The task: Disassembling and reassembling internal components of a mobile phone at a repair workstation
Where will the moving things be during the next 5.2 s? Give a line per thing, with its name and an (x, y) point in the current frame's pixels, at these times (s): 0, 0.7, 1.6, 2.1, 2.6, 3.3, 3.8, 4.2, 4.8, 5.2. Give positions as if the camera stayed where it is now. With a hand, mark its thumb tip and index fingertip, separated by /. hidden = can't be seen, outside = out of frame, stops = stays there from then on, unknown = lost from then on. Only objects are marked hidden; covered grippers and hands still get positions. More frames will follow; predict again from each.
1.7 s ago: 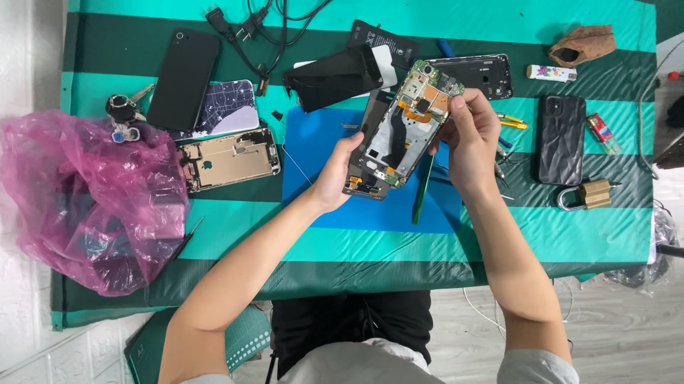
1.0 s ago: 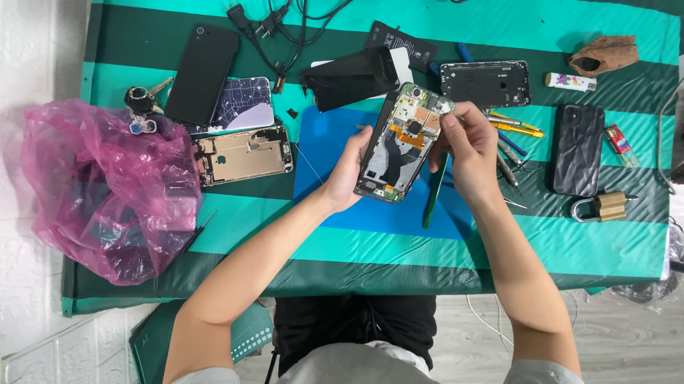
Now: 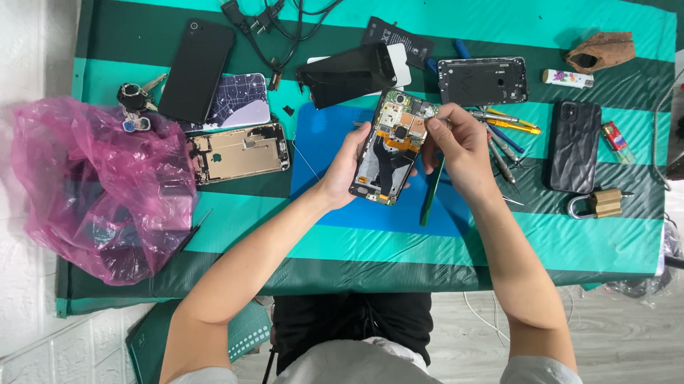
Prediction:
left hand: (372, 123)/(412, 141) (366, 116)/(417, 141) (367, 147)/(380, 119) (359, 147)/(379, 125) (363, 147)/(385, 128) (366, 152)/(395, 130) (364, 153)/(397, 133) (364, 152)/(397, 132) (361, 155)/(398, 140) (362, 166)/(406, 144)
right hand: (432, 119)/(424, 130) (424, 123)/(433, 99) (413, 144)/(410, 147) (408, 144)/(405, 146) (404, 147)/(404, 149) (408, 155)/(406, 156) (407, 145)/(405, 153) (405, 143)/(403, 154) (406, 145)/(420, 133) (403, 149)/(404, 142)

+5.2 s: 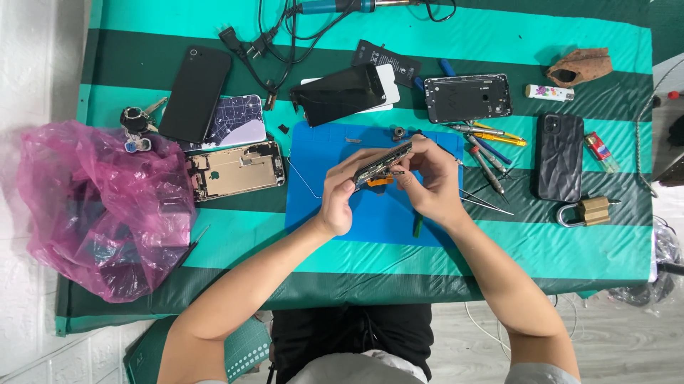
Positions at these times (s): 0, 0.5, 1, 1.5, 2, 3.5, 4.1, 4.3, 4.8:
right hand: (392, 163)/(393, 157) (393, 168)/(397, 165) (382, 173)/(393, 166) (379, 171)/(394, 166) (381, 170)/(393, 165) (388, 167)/(392, 173) stops

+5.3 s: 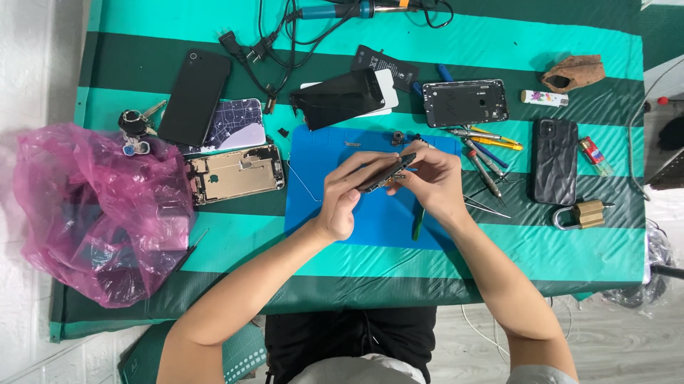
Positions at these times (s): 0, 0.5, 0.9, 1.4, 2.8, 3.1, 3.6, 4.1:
phone chassis with exposed circuit boards: (386, 174) (387, 173) (389, 178) (392, 178) (375, 152) (369, 171) (369, 177) (363, 180)
left hand: (355, 188)/(396, 162) (346, 182)/(379, 168) (347, 183)/(377, 178) (352, 182)/(383, 178) (358, 140)/(366, 116) (351, 152)/(365, 123) (351, 150)/(365, 132) (339, 154)/(357, 127)
right hand: (392, 170)/(394, 173) (389, 171)/(391, 156) (390, 177)/(389, 164) (392, 175)/(391, 164) (446, 125)/(439, 129) (464, 120)/(459, 124) (423, 146)/(425, 147) (435, 138)/(436, 141)

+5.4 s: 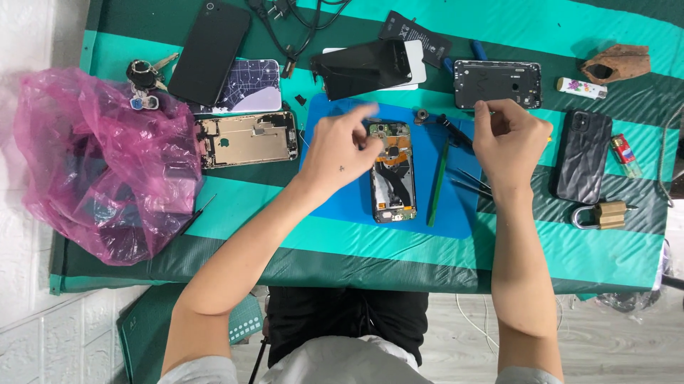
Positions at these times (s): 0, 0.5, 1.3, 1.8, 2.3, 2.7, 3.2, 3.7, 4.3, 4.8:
thin white antenna cable: (303, 140) (303, 140) (331, 153) (331, 150) (330, 161) (328, 166) (328, 163) (347, 146) (377, 120) (372, 120)
left hand: (368, 139)/(381, 111) (313, 128)/(317, 128) (331, 138)/(327, 130) (330, 140)/(333, 114) (323, 123)/(335, 95) (324, 123)/(339, 93) (321, 120)/(336, 69) (323, 120)/(339, 72) (360, 118)/(375, 77) (352, 136)/(360, 125)
right hand: (484, 105)/(476, 108) (482, 105)/(475, 110) (482, 105)/(474, 109) (482, 105)/(475, 109) (480, 105)/(473, 110) (478, 106)/(472, 110) (479, 106)/(471, 109) (477, 106)/(471, 110) (408, 144)/(404, 148) (430, 129)/(429, 133)

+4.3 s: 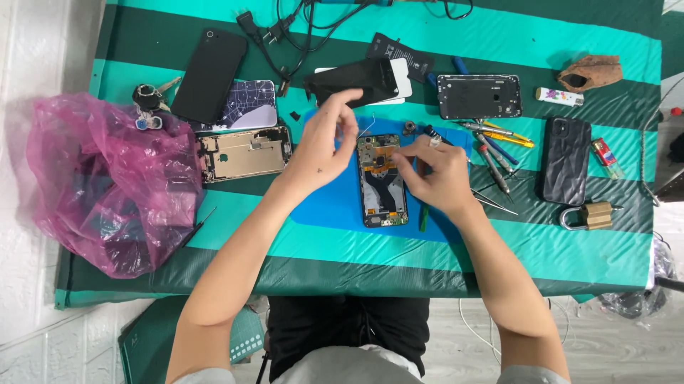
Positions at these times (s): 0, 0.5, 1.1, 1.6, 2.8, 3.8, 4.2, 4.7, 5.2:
phone chassis with exposed circuit boards: (382, 180) (382, 180) (382, 180) (382, 180) (382, 177) (382, 163) (381, 164) (387, 159) (389, 162)
thin white antenna cable: (363, 129) (361, 132) (399, 129) (421, 143) (423, 155) (424, 158) (432, 127) (415, 145) (420, 139)
left hand: (351, 130)/(363, 92) (346, 148)/(352, 137) (380, 144)/(372, 111) (377, 152)/(387, 121) (362, 205)/(381, 120) (370, 186)/(372, 130) (376, 140)/(375, 117) (372, 132)/(376, 119) (375, 139)/(384, 131)
right hand: (398, 153)/(394, 157) (417, 138)/(417, 142) (411, 146)/(404, 141) (426, 140)/(425, 134) (417, 143)/(410, 151) (425, 133)/(420, 141) (433, 130)/(429, 129) (413, 142)/(411, 138) (420, 137)/(416, 135)

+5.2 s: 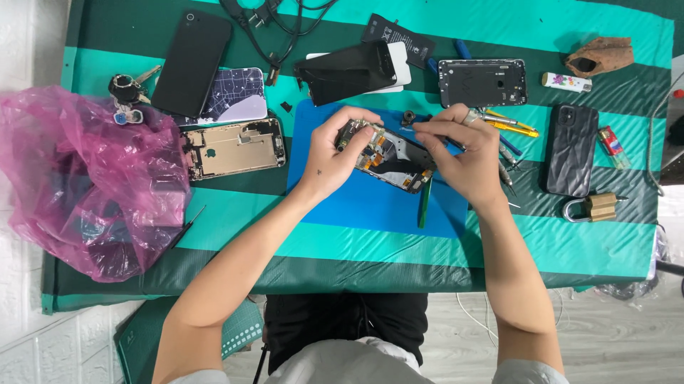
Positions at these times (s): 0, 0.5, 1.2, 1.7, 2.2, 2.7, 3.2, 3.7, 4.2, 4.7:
phone chassis with exposed circuit boards: (386, 156) (388, 155) (384, 142) (378, 125) (384, 127) (379, 122) (374, 122) (371, 124) (368, 130) (357, 141)
thin white antenna cable: (419, 131) (431, 124) (444, 114) (431, 120) (428, 126) (429, 125) (437, 121) (425, 132) (438, 118) (403, 148)
left hand: (372, 131)/(381, 122) (370, 130)/(379, 123) (361, 129)/(350, 95) (363, 131)/(354, 100) (379, 140)/(354, 91) (388, 156)/(356, 85) (388, 162)/(355, 82) (383, 148)/(355, 86) (377, 132)/(361, 102) (376, 138)/(337, 96)
right hand: (419, 128)/(415, 126) (427, 127)/(430, 116) (441, 118)/(447, 109) (427, 123)/(431, 114) (426, 133)/(429, 118) (429, 131)/(432, 115) (432, 130)/(441, 116) (421, 134)/(423, 128) (422, 130)/(420, 126) (403, 159)/(402, 140)

